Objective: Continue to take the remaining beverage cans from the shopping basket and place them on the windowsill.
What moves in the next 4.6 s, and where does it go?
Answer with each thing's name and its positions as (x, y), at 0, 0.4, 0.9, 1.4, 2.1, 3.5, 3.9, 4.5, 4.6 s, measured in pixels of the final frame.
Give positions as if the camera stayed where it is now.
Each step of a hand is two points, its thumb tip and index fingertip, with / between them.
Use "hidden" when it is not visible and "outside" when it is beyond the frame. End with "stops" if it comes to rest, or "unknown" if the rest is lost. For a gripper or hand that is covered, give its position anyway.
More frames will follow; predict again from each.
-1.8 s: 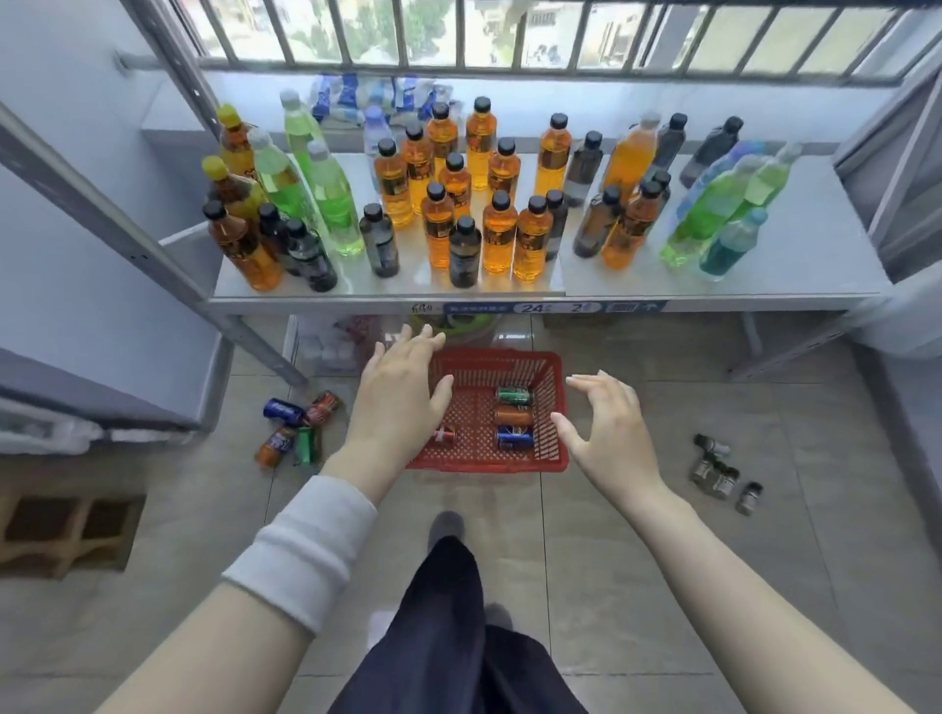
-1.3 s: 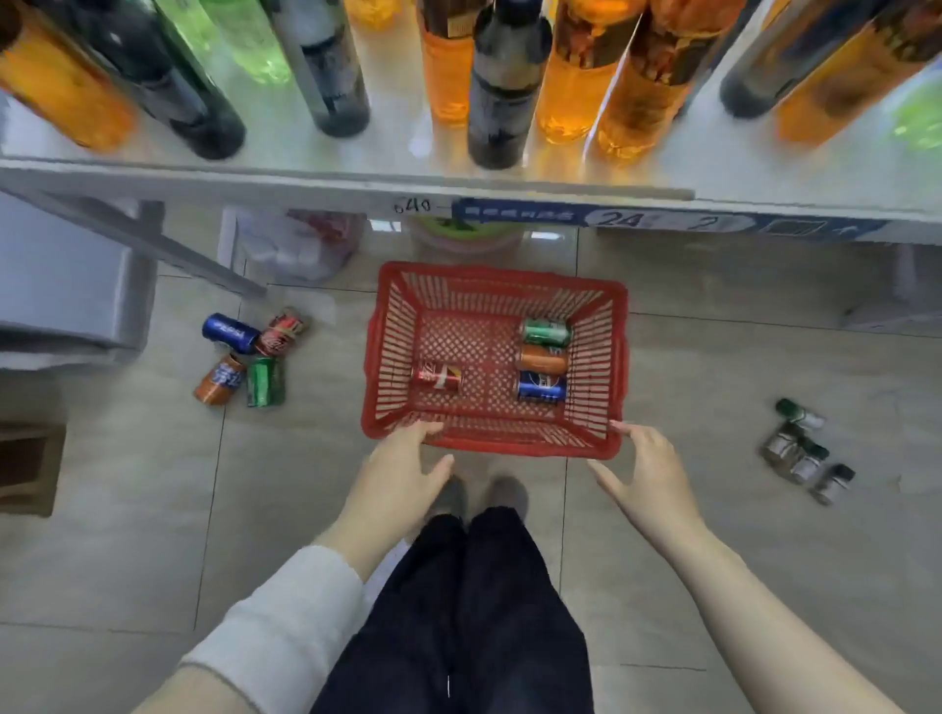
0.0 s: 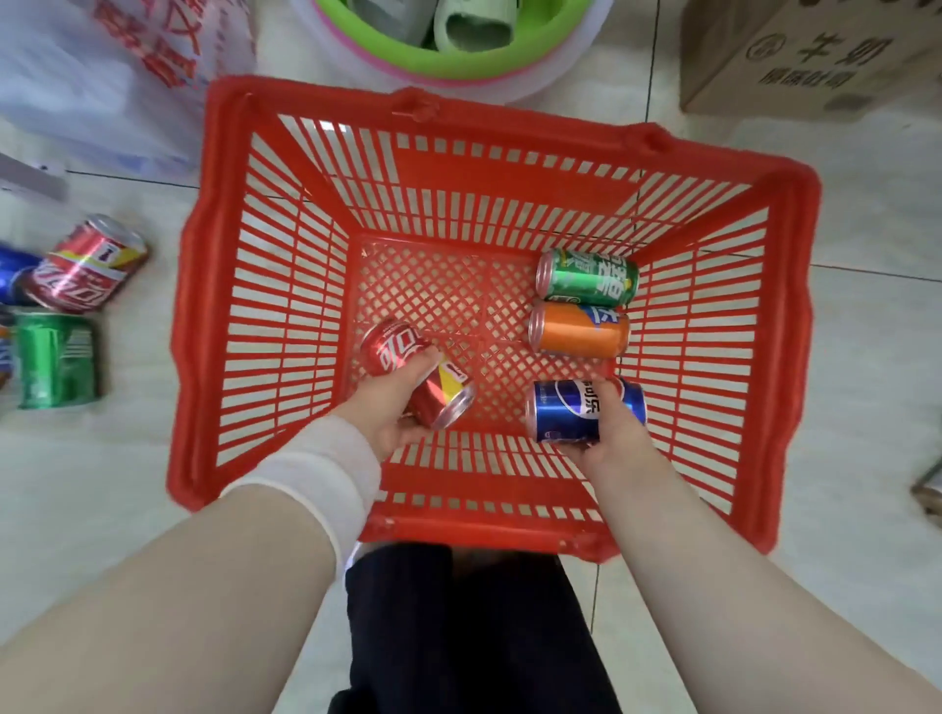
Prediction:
red Coca-Cola can: (418, 372) (290, 636) hidden hidden hidden hidden hidden hidden hidden
blue Pepsi can: (584, 411) outside hidden hidden hidden hidden hidden hidden hidden
right hand: (580, 373)/(588, 398) (872, 649)/(816, 561) unknown

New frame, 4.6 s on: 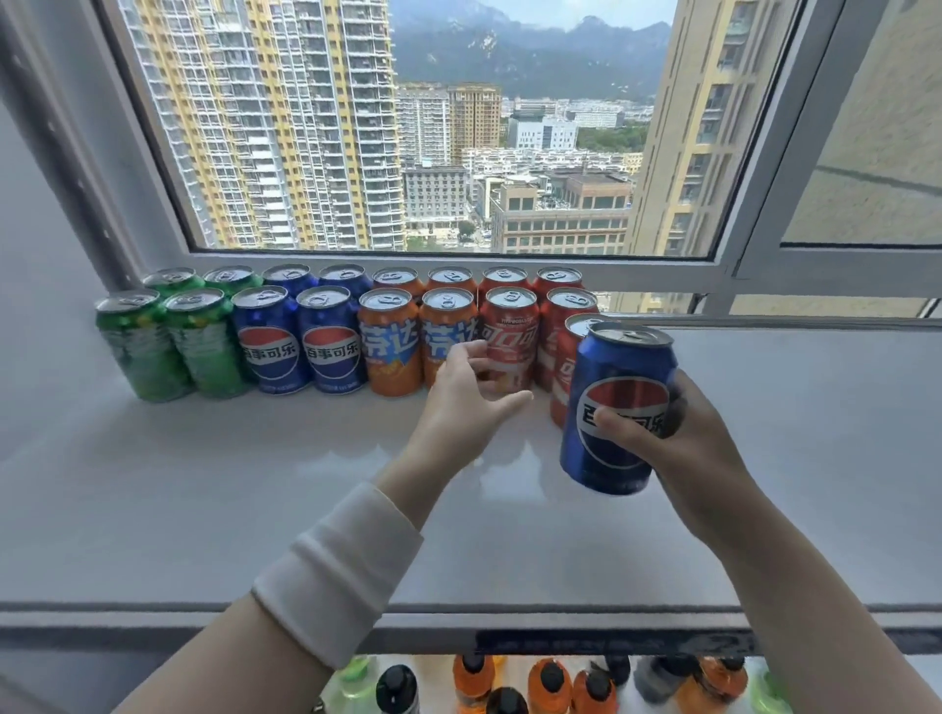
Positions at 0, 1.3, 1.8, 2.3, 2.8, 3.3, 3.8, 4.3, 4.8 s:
blue Pepsi can: (617, 409) (270, 375) stops
left hand: (534, 389)/(487, 340) (212, 381)/(222, 356) (222, 382)/(229, 362) (176, 409)/(175, 384) (238, 645)/(222, 585) outside outside outside outside
right hand: (600, 426)/(613, 370) (234, 396)/(280, 331) (232, 394)/(284, 331) (259, 432)/(327, 365) (399, 703)/(450, 571) outside outside outside outside

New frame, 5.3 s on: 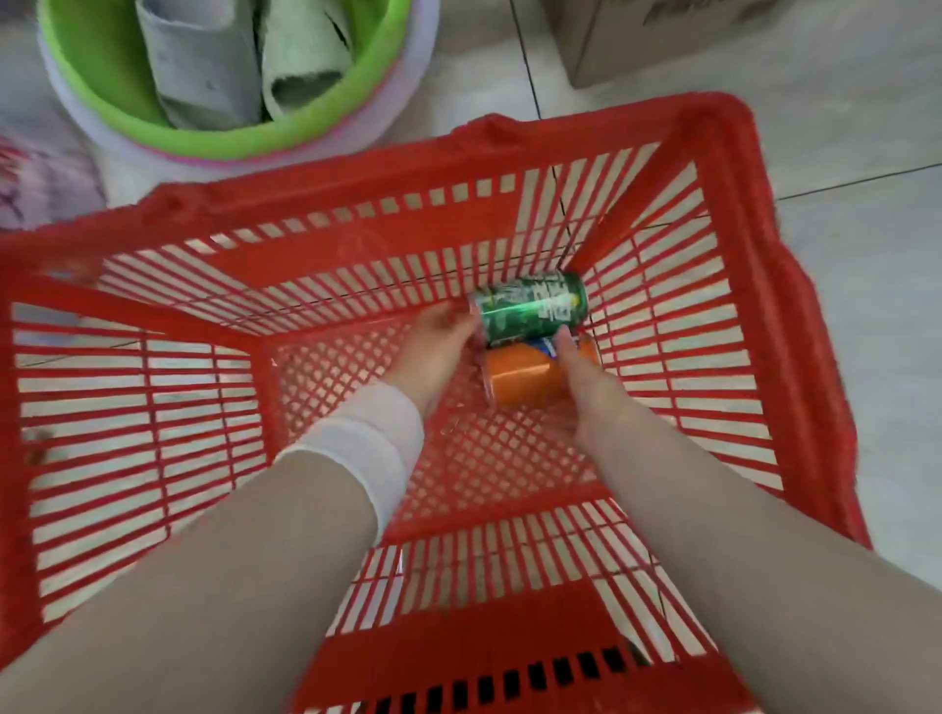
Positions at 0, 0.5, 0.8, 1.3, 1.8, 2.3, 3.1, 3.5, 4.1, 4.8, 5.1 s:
green Sprite can: (528, 306) (531, 324) (526, 341) (460, 513) hidden hidden hidden hidden hidden hidden hidden
orange Fanta can: (536, 372) (542, 394) (545, 415) (659, 669) hidden hidden hidden hidden hidden hidden hidden
left hand: (481, 307)/(488, 314) (525, 346)/(486, 303) (536, 361)/(494, 335) (490, 630)/(409, 521) unknown
right hand: (545, 312)/(563, 352) (526, 355)/(534, 393) (523, 383)/(550, 412) (585, 655)/(599, 565) unknown

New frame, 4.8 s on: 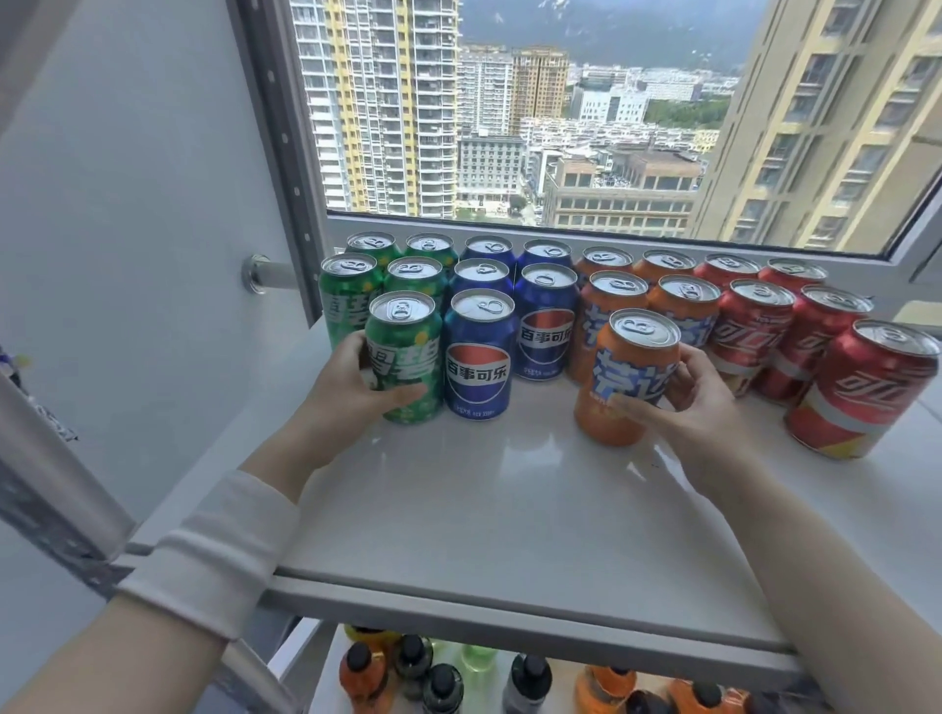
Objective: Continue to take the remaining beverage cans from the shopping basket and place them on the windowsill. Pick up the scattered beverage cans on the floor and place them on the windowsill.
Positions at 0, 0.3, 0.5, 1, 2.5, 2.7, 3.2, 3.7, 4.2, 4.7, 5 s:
left hand: (420, 385)/(397, 337) (421, 381)/(397, 331) (420, 380)/(395, 331) (421, 378)/(399, 326) (392, 503)/(360, 443) (397, 665)/(358, 574) outside outside outside outside outside
right hand: (603, 410)/(640, 346) (600, 397)/(637, 338) (603, 388)/(638, 337) (598, 387)/(640, 336) (677, 566)/(758, 485) outside/(817, 632) outside outside outside outside outside

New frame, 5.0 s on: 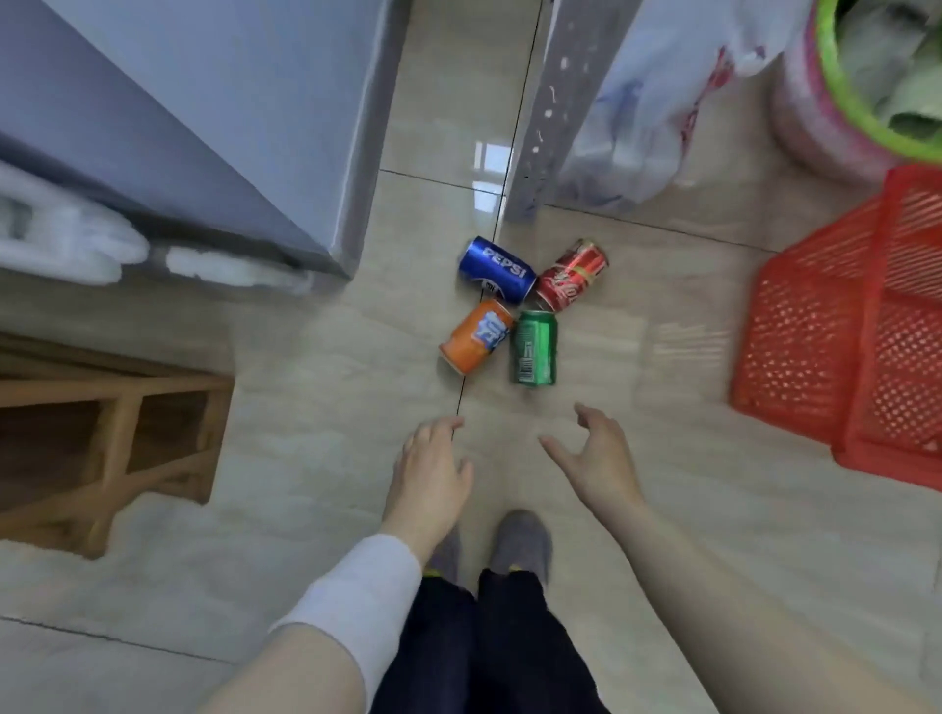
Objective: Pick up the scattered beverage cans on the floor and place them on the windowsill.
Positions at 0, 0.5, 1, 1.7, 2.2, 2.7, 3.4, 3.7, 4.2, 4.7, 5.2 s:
green Sprite can: (536, 347) (544, 348) (566, 353) hidden hidden hidden hidden hidden hidden hidden hidden
left hand: (464, 449)/(456, 408) (484, 345)/(460, 309) (488, 349)/(459, 313) unknown
right hand: (541, 437)/(576, 404) (537, 358)/(573, 329) (540, 363)/(579, 345) unknown

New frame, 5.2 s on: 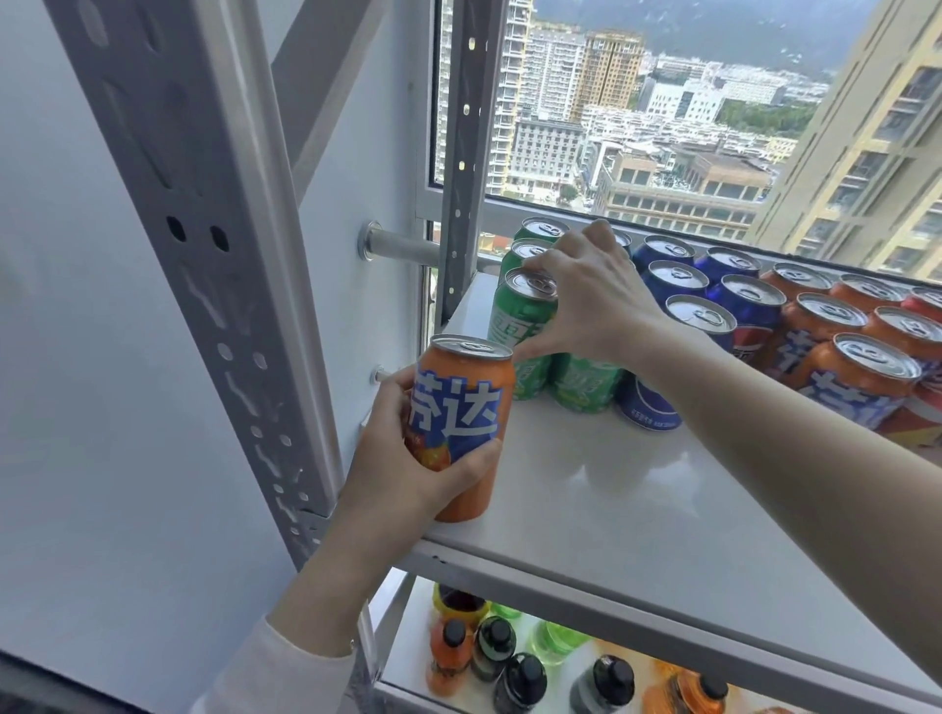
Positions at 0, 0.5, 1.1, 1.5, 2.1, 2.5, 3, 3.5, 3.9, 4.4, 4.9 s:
orange Fanta can: (458, 427) (529, 432) outside outside outside outside outside outside (941, 429) (939, 425) outside
left hand: (497, 445)/(441, 366) (567, 470)/(519, 381) outside outside/(926, 489) (918, 499)/(896, 479) (917, 498)/(892, 480) (918, 504)/(896, 483) (899, 503)/(851, 463) (893, 498)/(846, 456) (896, 508)/(847, 462) (887, 580)/(891, 520)
right hand: (502, 354)/(524, 253) (584, 284)/(597, 223) outside outside outside/(940, 343) outside outside (913, 465)/outside (905, 457)/outside (896, 456)/outside outside

